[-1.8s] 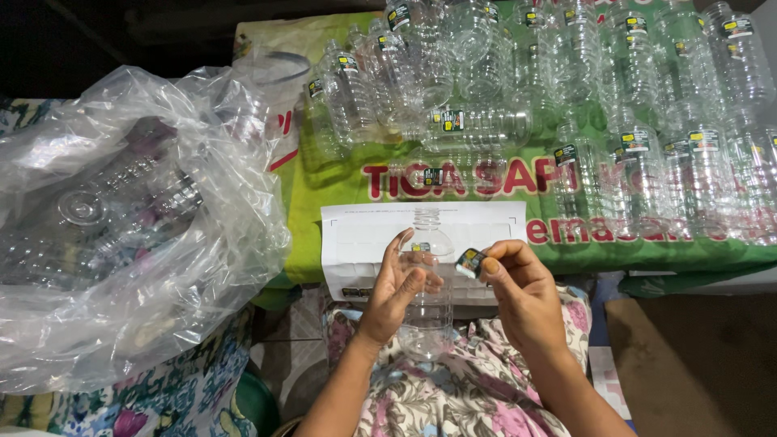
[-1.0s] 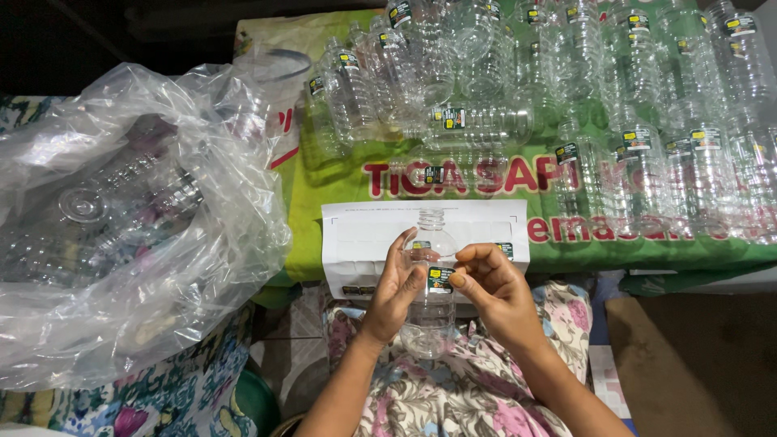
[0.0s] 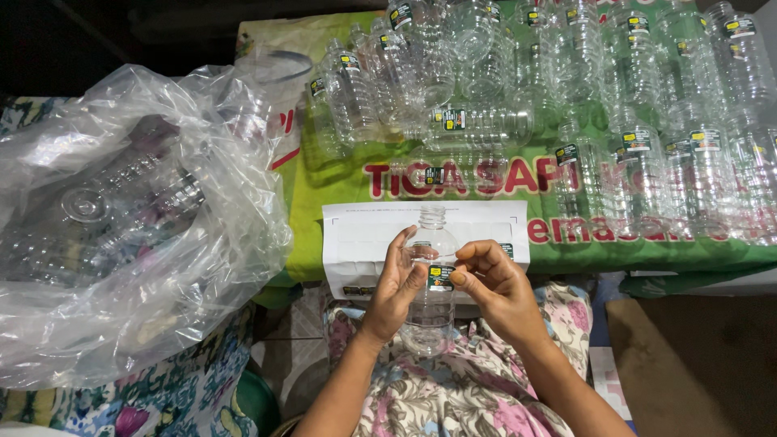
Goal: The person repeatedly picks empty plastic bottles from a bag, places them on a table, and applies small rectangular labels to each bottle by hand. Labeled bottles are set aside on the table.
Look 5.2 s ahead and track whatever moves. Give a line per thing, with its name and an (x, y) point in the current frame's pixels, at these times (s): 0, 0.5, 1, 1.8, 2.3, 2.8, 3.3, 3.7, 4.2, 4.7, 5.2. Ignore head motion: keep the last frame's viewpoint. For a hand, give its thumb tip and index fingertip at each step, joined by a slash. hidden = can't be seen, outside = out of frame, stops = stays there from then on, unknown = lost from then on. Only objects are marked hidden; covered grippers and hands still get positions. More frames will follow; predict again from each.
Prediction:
clear plastic bottle: (429, 282) (422, 282) (425, 285) (426, 285) (427, 284) (424, 284) (427, 286) (426, 286) (423, 282) (422, 258) (389, 220)
small black and yellow label: (441, 278) (443, 274) (440, 272) (440, 272) (440, 272) (438, 271) (438, 275) (437, 275) (428, 267) (425, 235) (397, 190)
left hand: (421, 265)/(415, 228) (414, 259)/(406, 231) (421, 265)/(411, 234) (422, 266)/(412, 234) (424, 269)/(412, 235) (420, 268)/(408, 235) (422, 271)/(414, 234) (421, 272)/(415, 234) (413, 263)/(407, 229) (399, 247)/(392, 218) (344, 218)/(330, 199)
right hand: (456, 276)/(457, 258) (457, 269)/(457, 251) (453, 268)/(455, 250) (453, 267)/(455, 250) (453, 267)/(456, 250) (465, 256)/(461, 246) (456, 265)/(460, 242) (454, 265)/(459, 243) (446, 283)/(453, 247) (431, 303)/(442, 240) (410, 242)/(413, 219)

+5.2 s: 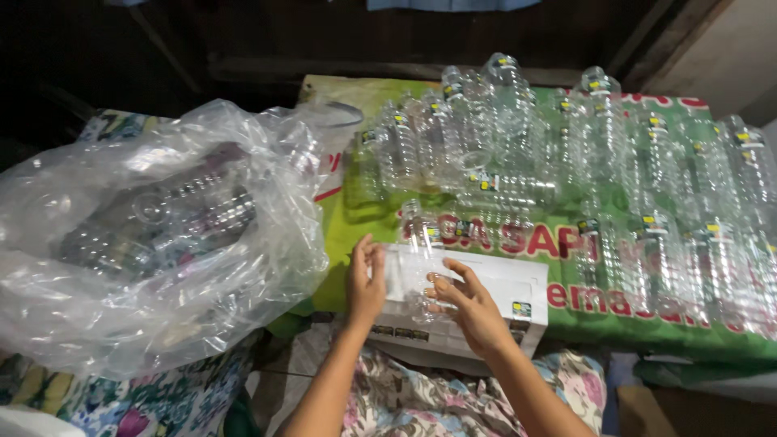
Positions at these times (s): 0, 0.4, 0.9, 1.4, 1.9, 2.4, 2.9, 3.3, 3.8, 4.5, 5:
clear plastic bottle: (421, 261) (361, 212) (346, 187) (337, 197) stops
small black and yellow label: (431, 235) (367, 192) (338, 167) stops
clear plastic bottle: hidden (208, 225) (208, 225) (208, 225) (208, 225) (208, 225) (214, 230) (152, 244) (318, 316) (408, 291) (426, 314)
left hand: (382, 253)/(372, 234) (368, 262)/(357, 239) (364, 246)/(325, 233) (357, 258)/(353, 242) (377, 272)/(373, 260) (198, 252)/(170, 250) (179, 240)/(158, 248) (119, 261)/(77, 252) (265, 267)/(272, 233) (406, 292)/(384, 235) (416, 301)/(413, 250)
right hand: (442, 282)/(445, 263) (378, 233)/(384, 219) (336, 199)/(360, 199) (390, 236)/(392, 229) (454, 281)/(452, 276) (299, 268)/(289, 260) (262, 285)/(253, 275) (294, 274)/(287, 264) (351, 330)/(321, 287) (396, 328)/(429, 263) (434, 296)/(430, 262)

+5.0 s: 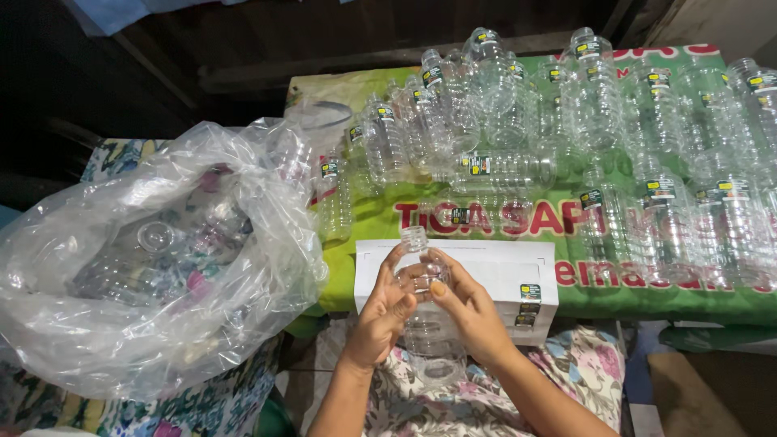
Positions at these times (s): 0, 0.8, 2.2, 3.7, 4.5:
clear plastic bottle: (429, 306) (386, 301) (402, 281) stops
left hand: (413, 296)/(407, 242) (338, 269)/(385, 247) (399, 262)/(389, 241) (401, 257)/(392, 242) (403, 256)/(392, 242)
right hand: (434, 287)/(428, 252) (393, 354)/(395, 301) (457, 281)/(443, 269) (462, 286)/(456, 274) (456, 284)/(440, 275)

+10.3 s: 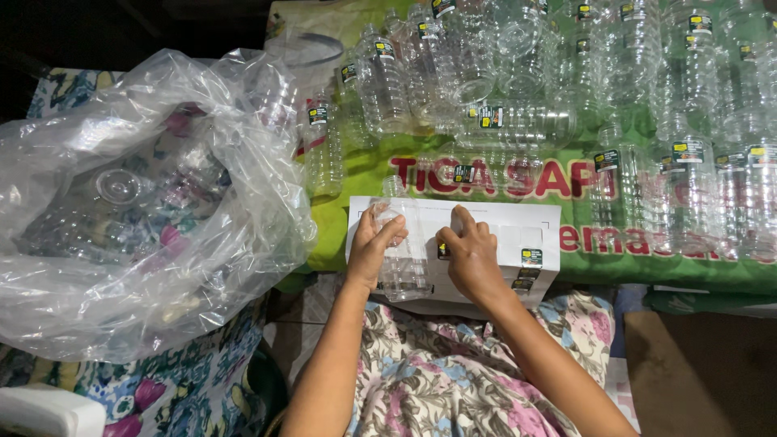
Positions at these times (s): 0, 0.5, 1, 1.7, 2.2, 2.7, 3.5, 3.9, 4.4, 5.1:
clear plastic bottle: (401, 240) (402, 240) (400, 240) (403, 240) (402, 241) (402, 242) (412, 248) (448, 314) (465, 314) (455, 306)
small black and yellow label: (444, 249) (444, 249) (444, 249) (444, 249) (444, 249) (450, 251) (485, 230) (499, 261) (511, 258) (482, 240)
left hand: (400, 218)/(391, 204) (400, 218)/(391, 204) (404, 219)/(393, 202) (404, 220)/(393, 203) (405, 221)/(395, 205) (404, 220)/(394, 205) (417, 232)/(395, 205) (444, 325)/(460, 250) (457, 313)/(472, 252) (442, 305)/(463, 248)
right hand: (456, 248)/(441, 241) (459, 248)/(441, 239) (458, 245)/(440, 234) (460, 248)/(445, 246) (475, 243)/(469, 246) (459, 254)/(444, 240) (501, 241)/(496, 231) (504, 255)/(496, 251) (503, 256)/(507, 225) (485, 243)/(481, 244)

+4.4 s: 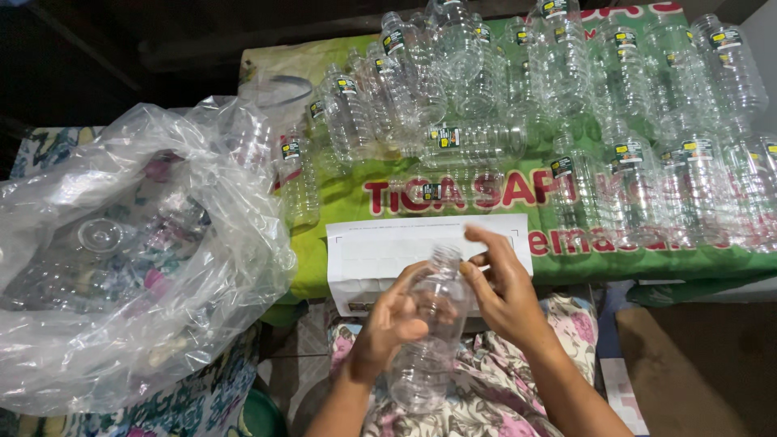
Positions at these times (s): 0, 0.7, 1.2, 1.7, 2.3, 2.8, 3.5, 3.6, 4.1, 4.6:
clear plastic bottle: (432, 328) (422, 321) (421, 306) (423, 305) (421, 306) (420, 307) (420, 307) (420, 307) (414, 304) (420, 308)
small black and yellow label: (467, 269) (444, 255) (463, 289) (438, 301) (433, 301) stops
left hand: (423, 328)/(436, 267) (407, 322)/(426, 265) (412, 292)/(397, 251) (411, 291)/(401, 251) (416, 299)/(398, 251) (418, 297)/(399, 254) (416, 294)/(400, 255) (415, 293)/(399, 256) (411, 291)/(392, 253) (413, 292)/(402, 253)
right hand: (466, 269)/(467, 239) (451, 258)/(447, 259) (479, 276)/(469, 279) (450, 288)/(447, 298) (445, 289)/(444, 298) (444, 290)/(442, 300) (444, 289)/(441, 299) (444, 289)/(441, 299) (462, 279)/(447, 291) (449, 286)/(451, 277)

